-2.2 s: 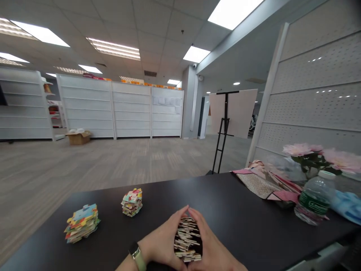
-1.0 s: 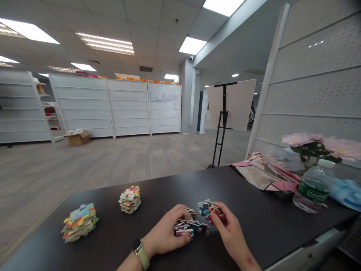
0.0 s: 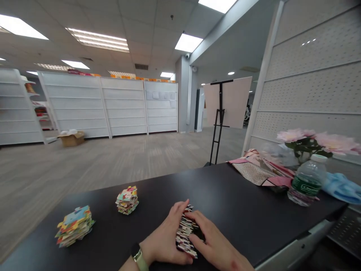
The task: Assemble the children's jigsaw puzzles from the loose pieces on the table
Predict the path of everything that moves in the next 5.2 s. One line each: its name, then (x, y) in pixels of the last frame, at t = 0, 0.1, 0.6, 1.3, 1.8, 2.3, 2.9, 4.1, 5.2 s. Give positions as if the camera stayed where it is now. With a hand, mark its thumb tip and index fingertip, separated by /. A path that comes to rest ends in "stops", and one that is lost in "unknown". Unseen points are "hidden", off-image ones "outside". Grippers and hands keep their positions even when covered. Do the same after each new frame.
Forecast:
bunch of dark blue and purple puzzle pieces: (186, 232) (187, 230) (188, 229) (188, 226) (190, 226) (192, 224) (188, 226) (189, 227) (188, 222)
left hand: (190, 265)/(189, 202) (191, 264)/(192, 206) (187, 258)/(195, 219) (183, 253)/(191, 218) (187, 258)/(195, 216) (185, 242)/(194, 217) (185, 254)/(184, 199) (184, 251)/(194, 216) (184, 253)/(190, 217)
right hand: (193, 236)/(185, 218) (192, 232)/(184, 217) (203, 237)/(191, 215) (202, 224)/(194, 214) (202, 227)/(196, 221) (202, 223)/(199, 218) (193, 214)/(190, 208) (198, 231)/(193, 212) (209, 205)/(206, 196)

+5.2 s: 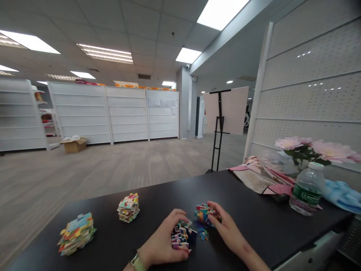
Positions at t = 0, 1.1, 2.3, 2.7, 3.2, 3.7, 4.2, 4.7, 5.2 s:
bunch of dark blue and purple puzzle pieces: (188, 230) (167, 236) (204, 210) (211, 207) (219, 208) (224, 204) (236, 207) (235, 200) (218, 191)
bunch of red, pink and green puzzle pieces: (129, 208) (129, 208) (129, 208) (129, 208) (129, 208) (129, 208) (129, 208) (129, 208) (151, 205)
left hand: (184, 262)/(189, 224) (164, 235)/(165, 238) (200, 207)/(198, 198) (203, 210)/(200, 193) (217, 228)/(212, 198) (209, 176)/(213, 177) (149, 197)/(153, 190) (127, 197)/(125, 185) (145, 198)/(149, 191)
right hand: (209, 213)/(206, 204) (191, 236)/(186, 222) (204, 208)/(201, 204) (218, 198)/(211, 192) (215, 214)/(212, 198) (218, 219)/(211, 197) (212, 211)/(214, 195) (206, 211)/(205, 199) (163, 219)/(162, 194)

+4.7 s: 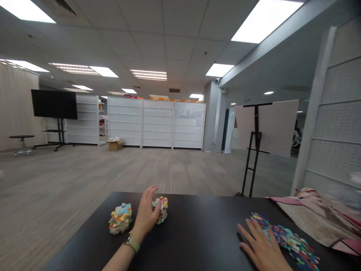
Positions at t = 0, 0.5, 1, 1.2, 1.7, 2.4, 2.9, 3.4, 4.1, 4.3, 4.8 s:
bunch of dark blue and purple puzzle pieces: (285, 241) (270, 226) stops
bunch of red, pink and green puzzle pieces: (161, 209) (180, 215) (189, 223) (189, 223) (190, 226) (186, 230) (184, 228) (193, 238) (191, 235) (188, 235) (191, 241)
left hand: (160, 200)/(159, 189) (175, 206)/(178, 200) (190, 238)/(189, 215) (186, 232)/(189, 217) (193, 242)/(194, 226) (177, 209)/(182, 204) (164, 219)/(167, 205) (184, 260)/(188, 226) (184, 225)/(184, 211) (179, 216)/(182, 208) (185, 254)/(186, 224)
right hand: (241, 244)/(238, 228) (191, 234)/(191, 207) (196, 237)/(192, 215) (198, 230)/(192, 217) (192, 254)/(189, 214) (184, 210)/(189, 208) unknown

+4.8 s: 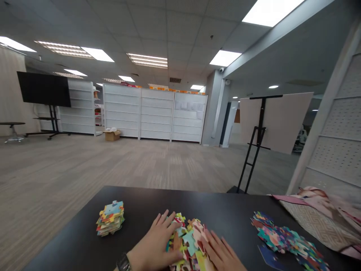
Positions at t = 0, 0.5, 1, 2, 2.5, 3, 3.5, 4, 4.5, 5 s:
bunch of dark blue and purple puzzle pieces: (287, 241) (287, 241) (287, 241) (287, 241) (287, 241) (287, 241) (287, 241) (287, 241) (287, 241) (304, 252)
bunch of red, pink and green puzzle pieces: (189, 243) (184, 242) (192, 251) (192, 259) (190, 258) (192, 260) (182, 256) (182, 252) (183, 253) (187, 249)
left hand: (182, 261)/(184, 225) (179, 238)/(179, 208) (169, 254)/(185, 231) (180, 257)/(185, 247) outside/(179, 252) outside outside/(182, 225) outside/(174, 227) outside/(187, 234) outside/(194, 246)
right hand: (207, 267)/(198, 240) (184, 247)/(182, 216) (204, 227)/(197, 218) (197, 239)/(190, 225) (201, 246)/(190, 231) (195, 255)/(186, 228) (187, 266)/(178, 228) (179, 241)/(175, 218) (188, 249)/(186, 222) (253, 241)/(254, 222)

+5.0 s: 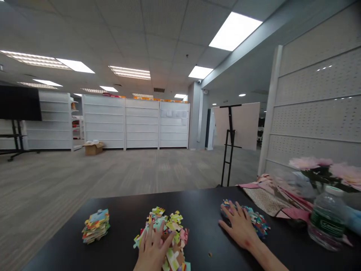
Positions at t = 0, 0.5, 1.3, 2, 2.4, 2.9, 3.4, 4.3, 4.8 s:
bunch of dark blue and purple puzzle pieces: (245, 218) (233, 212) stops
bunch of red, pink and green puzzle pieces: (165, 238) (170, 236) (195, 223) stops
bunch of yellow and light blue puzzle pieces: (96, 226) (96, 226) (96, 226) (113, 223) (111, 243) (119, 242) (120, 238) (106, 234) (108, 239)
left hand: (164, 262)/(172, 235) outside/(166, 221) (189, 215)/(185, 202) (117, 242)/(123, 214) (100, 259)/(107, 240) (105, 266)/(117, 248) (140, 267)/(151, 236) outside/(119, 232) outside/(108, 247)
right hand: (219, 222)/(220, 207) (201, 247)/(196, 225) (201, 239)/(198, 218) (163, 244)/(158, 236) (121, 245)/(120, 223) (130, 238)/(127, 229) (139, 232)/(139, 220) (108, 255)/(110, 230) (126, 221)/(132, 208)

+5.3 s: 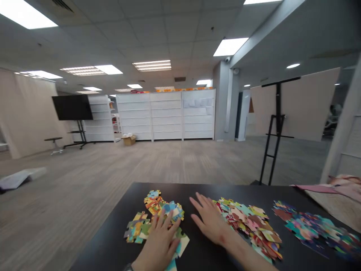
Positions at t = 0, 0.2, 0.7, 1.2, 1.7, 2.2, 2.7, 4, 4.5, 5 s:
bunch of red, pink and green puzzle pieces: (248, 226) (244, 220) (235, 205) stops
bunch of yellow and light blue puzzle pieces: (158, 224) (157, 225) (166, 222) (158, 215) (160, 219) stops
light blue puzzle piece: hidden hidden hidden hidden (164, 194) (185, 212) (194, 253) (201, 257) (193, 257) hidden
blue and cream puzzle piece: hidden hidden hidden hidden (180, 196) (208, 210) (210, 238) stops
blue and yellow puzzle piece: hidden hidden hidden hidden hidden hidden (188, 211) outside outside (209, 258)
left hand: (176, 240)/(182, 220) (180, 224)/(183, 210) (156, 224)/(150, 208) (156, 194)/(155, 187) (165, 190)/(162, 189) (187, 213)/(183, 205) (179, 255)/(187, 242) (195, 264)/(209, 243) (186, 263)/(196, 251) unknown
right hand: (192, 216)/(190, 200) (216, 229)/(212, 213) (203, 232)/(195, 216) (174, 224)/(172, 203) (179, 197)/(178, 192) (206, 204)/(203, 203) (191, 214)/(190, 207) outside/(217, 263) outside/(215, 268) outside/(210, 264)

